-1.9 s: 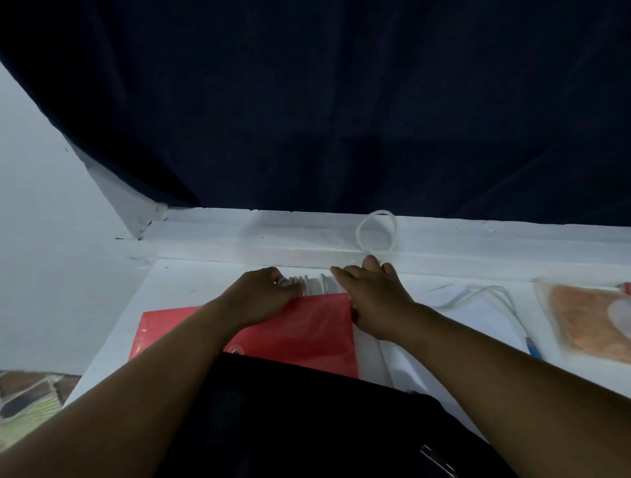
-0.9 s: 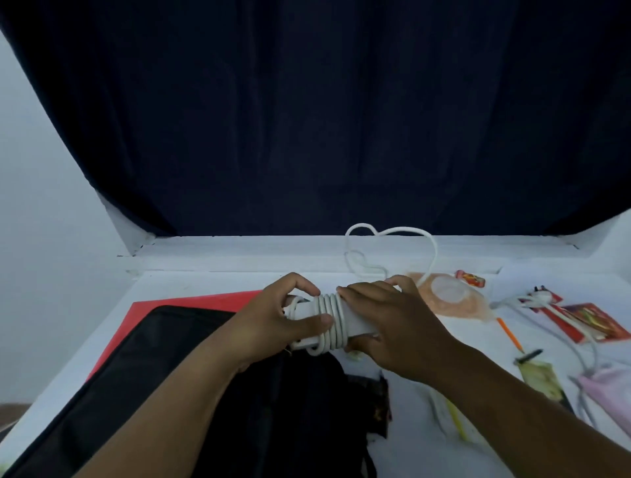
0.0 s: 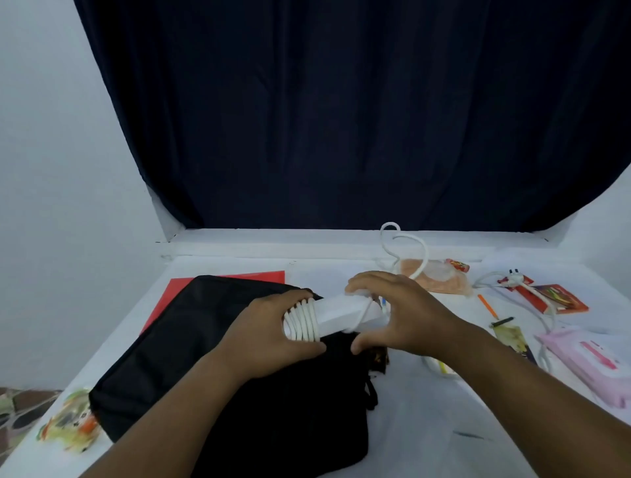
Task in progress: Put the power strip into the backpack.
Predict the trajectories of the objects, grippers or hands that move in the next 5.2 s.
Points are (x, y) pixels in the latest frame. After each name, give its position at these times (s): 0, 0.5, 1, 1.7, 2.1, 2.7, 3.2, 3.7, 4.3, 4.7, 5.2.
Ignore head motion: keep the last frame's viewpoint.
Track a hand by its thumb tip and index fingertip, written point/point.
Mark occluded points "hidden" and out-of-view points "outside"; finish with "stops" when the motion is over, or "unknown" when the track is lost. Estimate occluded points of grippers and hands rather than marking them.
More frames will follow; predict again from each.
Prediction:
white power strip with cord: (330, 316) (263, 317) (267, 290) (306, 244) (302, 230) (310, 253) (328, 274) (337, 285) (320, 248) (300, 245) (320, 270)
left hand: (326, 350)/(319, 302) (262, 343)/(271, 310) (265, 308)/(269, 290) (299, 245)/(304, 251) (299, 234)/(300, 237) (324, 274)/(304, 245) (337, 283)/(323, 278) (331, 291)/(332, 283) (307, 244)/(318, 239) (304, 245)/(297, 244) (340, 290)/(322, 261)
right hand: (350, 350)/(344, 294) (263, 325)/(270, 302) (296, 239)/(287, 271) (348, 274)/(342, 271) (356, 272)/(354, 264) (345, 261)/(337, 263) (327, 255)/(328, 245) (359, 227)/(357, 253) (342, 283)/(341, 292) (350, 274)/(348, 279) (332, 261)/(327, 255)

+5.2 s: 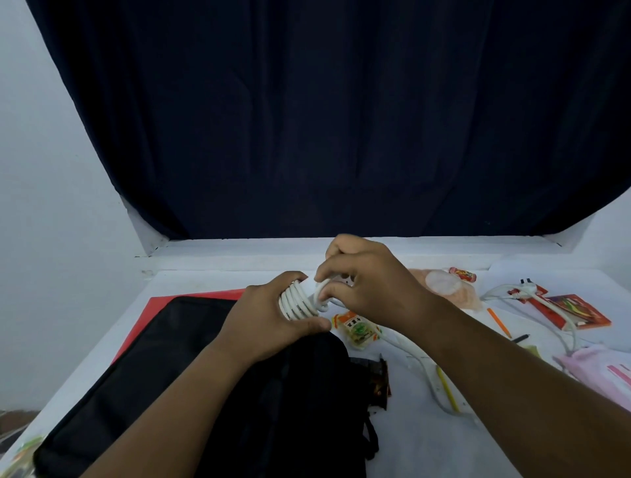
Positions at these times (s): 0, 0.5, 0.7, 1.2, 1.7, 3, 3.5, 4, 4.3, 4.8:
white power strip with cord: (307, 298) (298, 282) (290, 283) (300, 300) (301, 278) (310, 294) (294, 291) (323, 301) (317, 297) (301, 284)
left hand: (331, 322)/(310, 285) (302, 293)/(298, 285) (289, 286)/(289, 283) (299, 309)/(306, 289) (298, 287)/(305, 254) (327, 306)/(311, 289) (304, 303)/(294, 292) (324, 321)/(326, 277) (319, 300)/(321, 265) (306, 282)/(296, 266)
right hand: (321, 287)/(315, 280) (335, 281)/(343, 246) (357, 283)/(354, 280) (358, 237)/(362, 243) (326, 288)/(345, 309) (324, 283)/(322, 275) (360, 271)/(352, 276) (358, 294)/(346, 291) (345, 294)/(343, 303) (355, 305)/(354, 317)

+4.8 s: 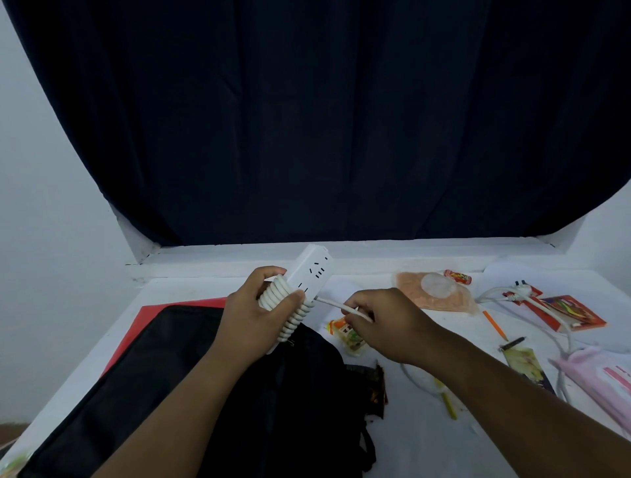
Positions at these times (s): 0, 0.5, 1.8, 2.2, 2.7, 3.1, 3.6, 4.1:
white power strip with cord: (294, 293) (306, 305) (316, 308) (303, 303) (291, 290) (296, 295) (300, 302) (280, 299)
left hand: (299, 291)/(288, 275) (327, 325)/(313, 288) (324, 328)/(322, 270) (312, 305)/(306, 279) (305, 291)/(291, 278) (316, 305)/(295, 282) (328, 321)/(302, 289) (301, 304)/(279, 285)
right hand: (349, 313)/(348, 326) (338, 310)/(330, 316) (356, 293)/(345, 291) (332, 313)/(323, 306) (345, 308)/(348, 319) (345, 306)/(326, 306) (320, 290)/(325, 291) (336, 303)/(342, 300)

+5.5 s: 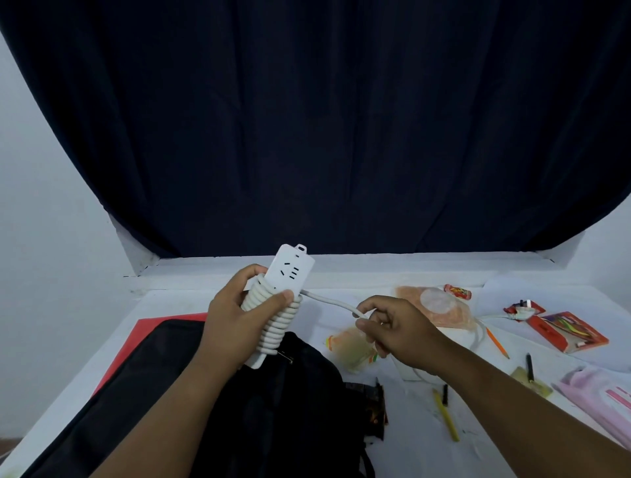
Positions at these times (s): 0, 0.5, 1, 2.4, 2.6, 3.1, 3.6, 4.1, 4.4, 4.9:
white power strip with cord: (276, 306) (296, 321) (296, 333) (192, 329) (172, 336) (168, 345) (177, 352) (236, 354) (270, 340) (312, 329)
left hand: (290, 295)/(277, 280) (322, 329)/(299, 297) (320, 336)/(303, 306) (191, 304)/(189, 293) (183, 312)/(177, 299) (191, 360)/(181, 313) (206, 335)/(186, 321) (241, 353)/(239, 291) (278, 321)/(281, 290) (328, 301)/(321, 288)
right hand: (358, 320)/(353, 318) (334, 311)/(331, 318) (299, 295)/(297, 287) (292, 330)/(291, 336) (257, 325)/(252, 326) (197, 319)/(187, 317) (242, 309)/(240, 296) (283, 303)/(270, 309) (317, 325)/(316, 342) (368, 315)/(378, 328)

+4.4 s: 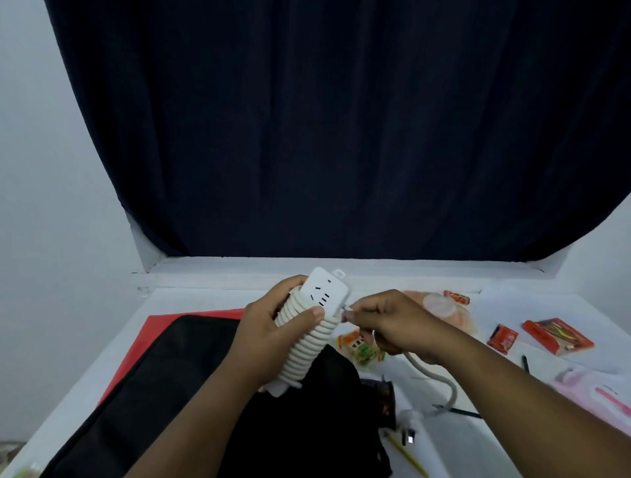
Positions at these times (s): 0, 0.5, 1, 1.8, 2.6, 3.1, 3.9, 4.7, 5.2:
white power strip with cord: (307, 329) (342, 321) (358, 324) (358, 332) (364, 332) (338, 324) (352, 339) (356, 348) (364, 346)
left hand: (319, 310)/(318, 283) (357, 295)/(349, 284) (388, 329)/(373, 297) (389, 333)/(375, 302) (399, 327)/(370, 259) (364, 306)/(347, 287) (388, 344)/(376, 312) (398, 352)/(372, 316) (397, 362)/(383, 331)
right hand: (347, 317)/(347, 332) (393, 309)/(401, 321) (373, 311)/(375, 286) (390, 281)/(382, 287) (372, 289)/(386, 297) (394, 326)/(398, 335) (373, 319)/(370, 316) (382, 317)/(388, 288) (391, 302)/(395, 296)

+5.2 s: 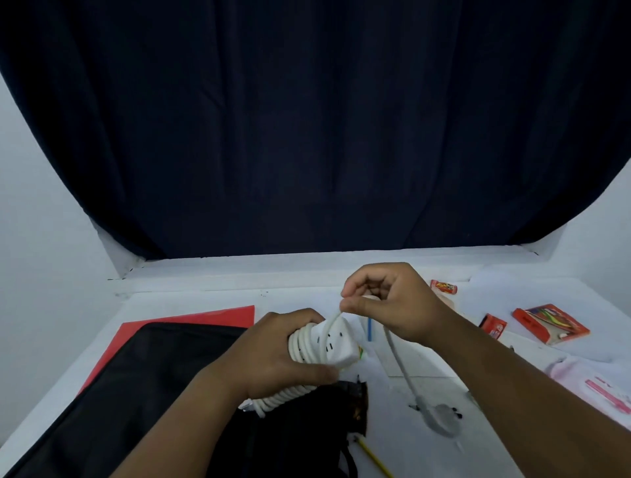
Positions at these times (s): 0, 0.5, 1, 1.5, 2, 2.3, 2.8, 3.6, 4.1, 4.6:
white power strip with cord: (309, 356) (314, 349) (287, 335) (306, 366) (298, 364) (303, 367) (310, 372) (314, 363) (333, 387) (374, 408)
left hand: (342, 374)/(332, 337) (345, 344)/(332, 298) (318, 320)/(296, 300) (341, 375)/(338, 337) (329, 352)/(297, 309) (326, 343)/(308, 313) (331, 334)/(325, 303) (328, 339)/(325, 301) (355, 369)/(348, 325) (378, 389)/(344, 367)
right hand: (340, 305)/(344, 298) (332, 312)/(320, 311) (362, 354)/(346, 346) (345, 318)/(339, 308) (330, 309)/(322, 304) (324, 333)/(317, 306) (328, 359)/(325, 317) (335, 320)/(336, 319) (363, 343)/(359, 339) (361, 412)/(368, 342)

